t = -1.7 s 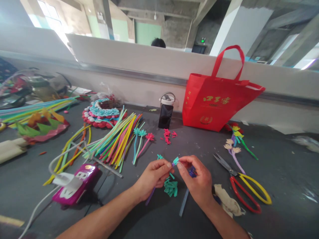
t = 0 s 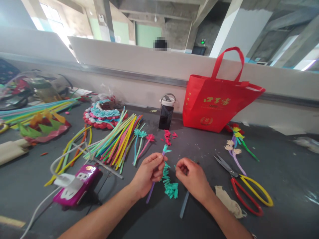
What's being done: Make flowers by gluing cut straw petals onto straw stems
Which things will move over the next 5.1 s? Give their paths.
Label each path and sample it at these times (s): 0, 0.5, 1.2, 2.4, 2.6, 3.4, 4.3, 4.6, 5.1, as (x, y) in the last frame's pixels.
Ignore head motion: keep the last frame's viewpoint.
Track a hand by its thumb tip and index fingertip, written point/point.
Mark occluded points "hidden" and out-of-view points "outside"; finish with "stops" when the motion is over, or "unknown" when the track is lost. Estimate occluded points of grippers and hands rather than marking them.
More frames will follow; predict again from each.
purple straw stem with teal petals: (157, 173) (158, 173) (160, 176) (162, 178) (162, 178) (162, 178) (156, 172) stops
teal cut straw petal: (176, 167) (183, 158) (175, 163) (177, 163) (177, 163) hidden hidden hidden hidden
left hand: (164, 157)/(166, 161) (164, 158)/(169, 161) (167, 161)/(168, 169) (172, 164)/(171, 173) (172, 165)/(170, 173) (170, 162)/(171, 170) (162, 156)/(159, 164) (163, 158)/(160, 167) (164, 159)/(161, 167)
right hand: (179, 168)/(177, 171) (184, 159)/(180, 153) (179, 163)/(178, 163) (181, 162)/(179, 163) (181, 161)/(180, 163) (188, 159)/(184, 153) (174, 168)/(171, 167) (172, 168)/(168, 166) (182, 159)/(179, 158)

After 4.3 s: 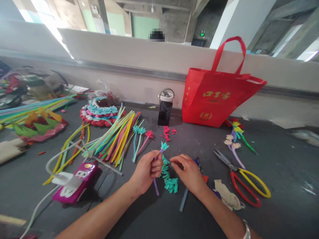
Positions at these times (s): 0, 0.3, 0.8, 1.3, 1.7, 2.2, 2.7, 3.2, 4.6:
purple straw stem with teal petals: (155, 168) (155, 170) (155, 169) (157, 171) (157, 171) (157, 172) stops
teal cut straw petal: hidden hidden (177, 153) (175, 158) stops
left hand: (161, 153)/(158, 160) (162, 154)/(159, 163) (163, 156)/(160, 164) (167, 158)/(163, 167) (168, 159)/(164, 168) (168, 162)/(164, 169) (168, 161)/(163, 169) (167, 163)/(162, 170) (169, 159)/(170, 166)
right hand: (174, 164)/(170, 163) (171, 164)/(167, 162) (181, 155)/(177, 154) (181, 162)/(179, 156) (181, 161)/(178, 156) (180, 161)/(177, 157) (180, 162)/(177, 158) stops

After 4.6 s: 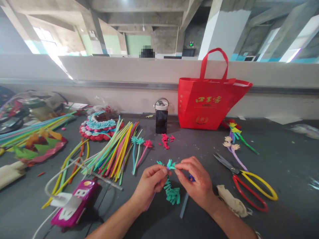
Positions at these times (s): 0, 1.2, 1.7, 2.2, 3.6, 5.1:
purple straw stem with teal petals: (159, 185) (160, 185) (161, 185) (162, 186) (163, 186) (162, 194)
right hand: (178, 170)/(176, 169) (181, 169)/(179, 164) (181, 169)/(179, 163) (181, 168)/(178, 168) (175, 172)/(174, 173) (217, 167)/(217, 155)

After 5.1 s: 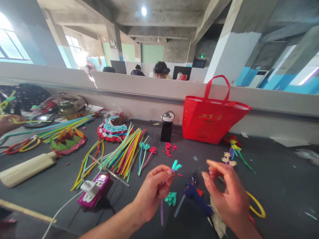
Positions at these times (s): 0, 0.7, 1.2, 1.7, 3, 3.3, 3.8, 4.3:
purple straw stem with teal petals: (163, 189) (179, 190) (180, 186) (180, 188) (176, 191) (167, 187) (159, 181) (163, 176)
left hand: (172, 173)/(170, 177) (193, 178)/(188, 184) (194, 176)/(191, 182) (193, 178)/(187, 184) (189, 183)/(183, 187) (178, 171)/(178, 177) (162, 163)/(165, 169) (164, 163)/(164, 165)
right hand: (206, 175)/(207, 167) (200, 174)/(199, 175) (200, 172)/(200, 178) (199, 174)/(200, 181) (198, 177)/(199, 184) (220, 172)/(214, 170) (194, 185)/(195, 198) (178, 177)/(176, 176)

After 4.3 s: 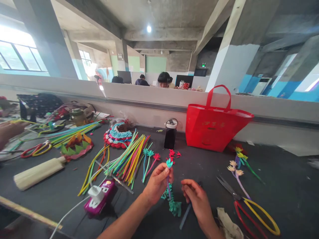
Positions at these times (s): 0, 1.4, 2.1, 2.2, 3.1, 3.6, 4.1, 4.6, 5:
right hand: (184, 184)/(181, 184) (188, 180)/(191, 191) (182, 177)/(181, 176) (182, 178)/(180, 177) (188, 171)/(185, 172) (177, 165)/(176, 159) (176, 164)/(176, 163) (177, 164)/(176, 167) (177, 165)/(176, 167)

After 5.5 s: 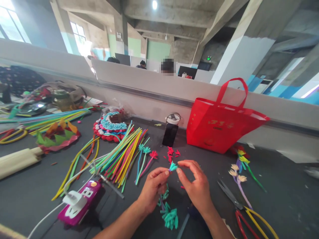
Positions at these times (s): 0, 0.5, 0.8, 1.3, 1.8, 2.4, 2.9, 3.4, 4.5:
purple straw stem with teal petals: (162, 186) (160, 183) (164, 184) (165, 192) (165, 196) (168, 198) (168, 197) (159, 205) (154, 221)
left hand: (169, 172)/(169, 175) (164, 167)/(167, 169) (167, 168)/(169, 171) (169, 172)/(170, 178) (171, 177)/(171, 185) (173, 177)/(173, 185) (177, 182)/(174, 185) (169, 194)/(164, 195) (164, 201)/(162, 200)
right hand: (180, 169)/(179, 166) (183, 172)/(182, 165) (177, 174)/(174, 165) (175, 176)/(171, 171) (173, 179)/(170, 174) (176, 178)/(173, 181) (177, 178)/(174, 180) (173, 185)/(168, 190) (172, 194)/(166, 187)

